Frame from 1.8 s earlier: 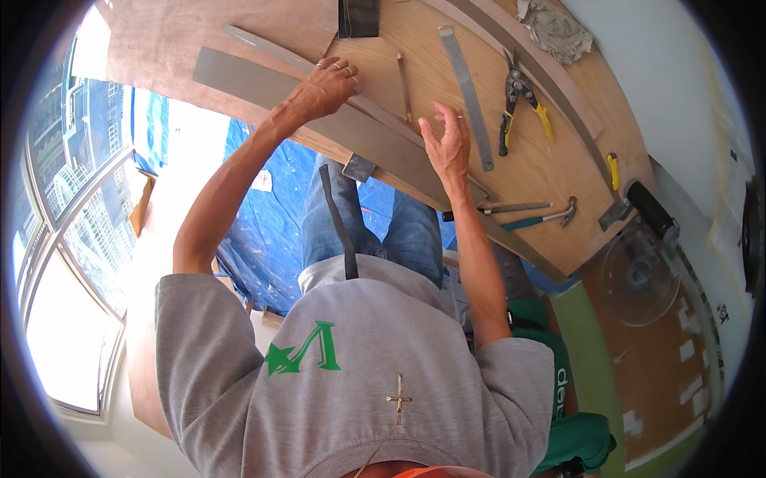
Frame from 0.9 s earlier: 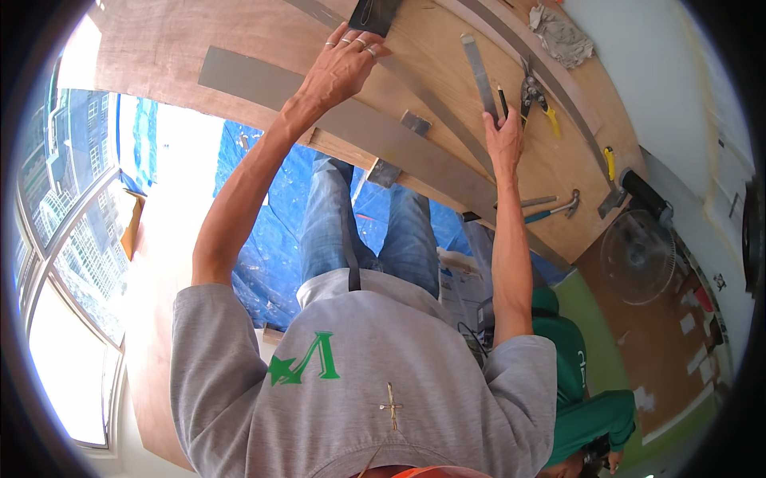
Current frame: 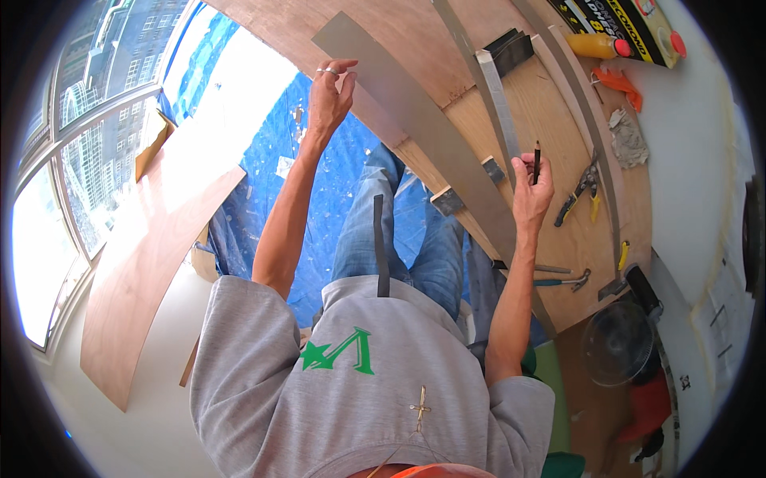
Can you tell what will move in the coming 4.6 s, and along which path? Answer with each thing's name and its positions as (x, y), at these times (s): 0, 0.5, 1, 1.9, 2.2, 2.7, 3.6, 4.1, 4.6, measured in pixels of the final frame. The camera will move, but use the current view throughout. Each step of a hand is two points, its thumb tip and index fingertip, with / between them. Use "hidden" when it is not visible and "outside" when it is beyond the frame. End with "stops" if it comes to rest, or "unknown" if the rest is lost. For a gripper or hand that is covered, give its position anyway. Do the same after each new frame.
black pencil with yellow end: (536, 165) (410, 70) (432, 109) (434, 118) (434, 118) (455, 139) (449, 135) (466, 133) (413, 117)
steel ruler: (504, 119) (383, 61) (387, 63) (388, 67) (388, 68) (395, 71) (393, 71) (390, 68) (384, 63)
wide gray laminate strip: (445, 146) (448, 149) (428, 136) stops
left hand: (354, 72)/(355, 60) (339, 26)/(335, 19) (336, 16)/(332, 13) (337, 21)/(333, 18) (336, 22)/(333, 19) (333, 18)/(331, 16) (332, 17)/(330, 16) (355, 58)/(356, 48) (366, 30)/outside
right hand: (516, 160)/(521, 161) (398, 81)/(403, 76) (423, 116)/(434, 103) (427, 120)/(435, 109) (427, 122)/(438, 109) (445, 142)/(457, 130) (441, 137)/(455, 126) (459, 134)/(468, 121) (416, 111)/(412, 98)

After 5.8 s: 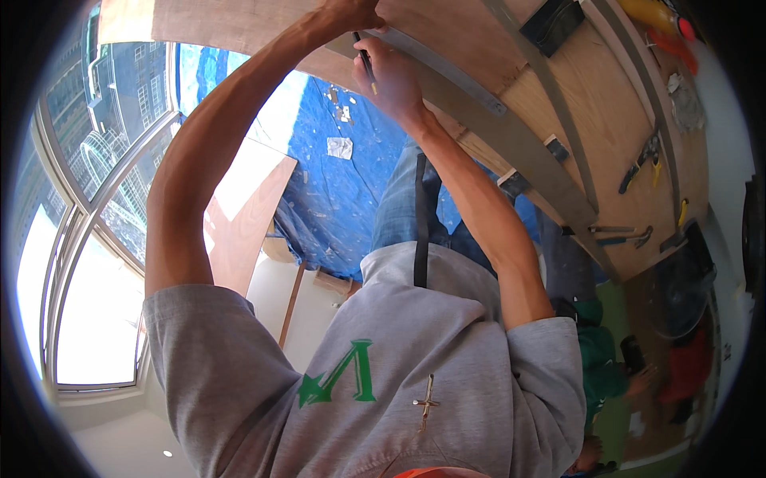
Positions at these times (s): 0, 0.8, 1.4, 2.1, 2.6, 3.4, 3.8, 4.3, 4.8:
black pencil with yellow end: (365, 62) (391, 72) (490, 147) (504, 126) (505, 121) (488, 138) (404, 84) (337, 76) (486, 106)
left hand: (382, 23)/outside (380, 24)/outside (377, 26)/outside (377, 25)/outside (380, 26)/outside (380, 27)/outside (378, 26)/outside (375, 19)/outside (367, 19)/outside
right hand: (357, 63)/(362, 49) (384, 76)/(390, 63) (481, 142)/(487, 132) (507, 120)/(508, 102) (507, 114)/(507, 102) (479, 132)/(480, 125) (397, 86)/(396, 79) (327, 57)/(329, 43) (479, 105)/(494, 92)

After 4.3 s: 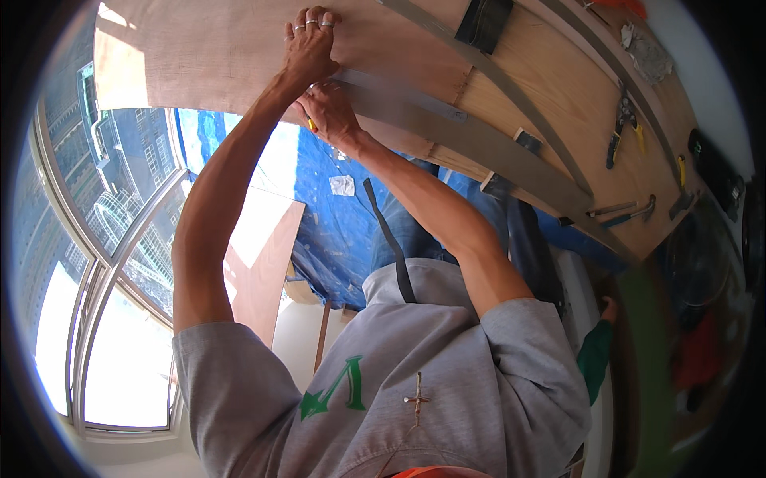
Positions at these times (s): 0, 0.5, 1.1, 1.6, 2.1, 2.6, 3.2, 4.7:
black pencil with yellow end: (310, 121) (447, 118) (447, 117) (547, 176) (555, 173) (557, 173) (560, 170) (554, 161)
steel ruler: (391, 91) (383, 87) (391, 91) (484, 144) (488, 134) (488, 133) (489, 131) (496, 136)
left hand: (333, 62)/(338, 17) (326, 64)/(330, 21) (319, 78)/(320, 71) (430, 113)/(431, 109) (405, 96)/(405, 85) (419, 100)/(419, 90) (418, 95)/(418, 86) (470, 112)/(472, 102)
right hand: (298, 105)/(296, 93) (441, 118)/(451, 102) (449, 125)/(456, 117) (534, 171)/(535, 168) (545, 166)/(547, 163) (547, 164)/(549, 162) (550, 161)/(551, 158) (544, 159)/(545, 153)

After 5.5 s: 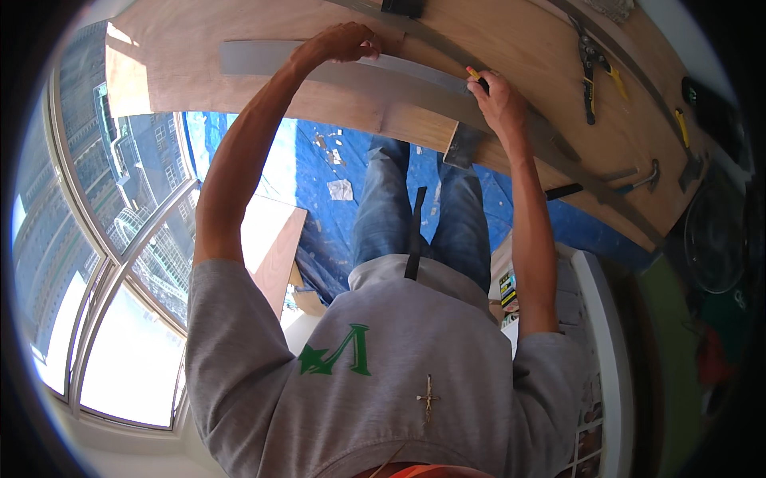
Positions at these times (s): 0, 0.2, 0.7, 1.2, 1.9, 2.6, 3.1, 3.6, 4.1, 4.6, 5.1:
black pencil with yellow end: (480, 80) (436, 51) (385, 35) (386, 42) (388, 45) (387, 47) (384, 43) (286, 69) (256, 58) (306, 60) (326, 75)
steel ruler: (413, 69) (378, 52) (329, 36) (305, 35) (303, 36) (305, 36) (303, 35) (320, 37) stops
wide gray laminate strip: (401, 86) (381, 73) (352, 56) (364, 59) (380, 68) stops
left hand: (375, 53)/(375, 53) (333, 38)/(334, 38) (290, 31)/(292, 27) (240, 33)/(239, 29) (246, 36)/(245, 37) (244, 37)/(244, 38) (245, 35)/(236, 29) (272, 35)/outside (274, 36)/outside stops
right hand: (469, 82)/(475, 79) (428, 56)/(434, 55) (374, 36)/(380, 29) (377, 43)/(375, 31) (374, 47)/(377, 33) (373, 48)/(378, 35) (371, 45)/(375, 33) (278, 74)/(280, 70) (259, 74)/(254, 65) (307, 71)/(301, 63) (320, 73)/(314, 66)

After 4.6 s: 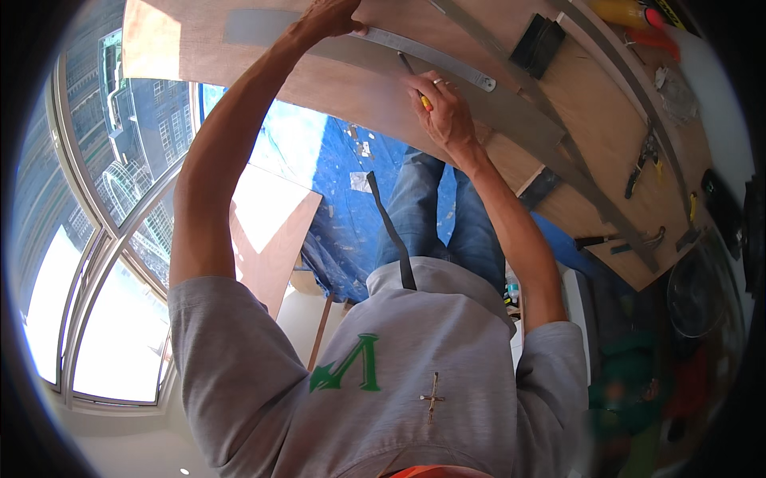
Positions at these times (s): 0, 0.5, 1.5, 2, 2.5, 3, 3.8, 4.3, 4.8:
black pencil with yellow end: (414, 80) (434, 105) (499, 100) (554, 135) (573, 152) (571, 140) (570, 138) stops
steel ruler: (421, 50) (417, 51) (405, 48) (460, 56) (491, 90) (488, 86) stops
left hand: (363, 29)/outside (361, 31)/outside (313, 18)/(300, 12) (357, 17)/(350, 16) (407, 42)/(398, 39) stops
right hand: (412, 93)/(409, 83) (426, 100)/(423, 91) (494, 98)/(491, 89) (549, 111)/(542, 105) (561, 141)/(558, 138) (555, 131)/(558, 131) (554, 132)/(555, 128) stops

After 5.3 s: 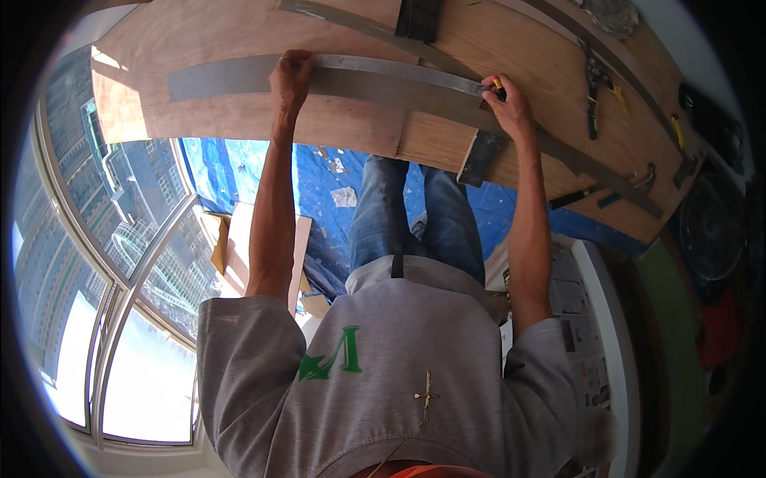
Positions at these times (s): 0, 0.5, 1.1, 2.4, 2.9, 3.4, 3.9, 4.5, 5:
black pencil with yellow end: (499, 90) (499, 89) (532, 115) (464, 114) (512, 130) (549, 72) (563, 68) stops
steel ruler: (399, 68) (398, 68) (407, 71) (404, 70) (402, 70) (397, 72) (426, 69) (512, 64) (516, 63)
yellow-handled tin snips: (597, 79) (597, 79) (597, 79) (597, 79) (597, 79) (597, 79) (597, 79) (595, 77) (593, 97)
left hand: (313, 57)/(307, 53) (312, 57)/(306, 54) (344, 56)/(330, 41) (389, 62)/(383, 38) (388, 62)/(383, 40) (389, 72)/(389, 58) (414, 64)/(418, 60) (515, 64)/(524, 63) (466, 127)/(447, 130)
right hand: (484, 92)/(485, 84) (485, 91)/(485, 84) (533, 96)/(526, 95) (461, 123)/(459, 111) (506, 136)/(506, 126) (566, 97)/(560, 87) (573, 120)/(610, 113) (591, 118)/(609, 92) (600, 137)/(596, 108)

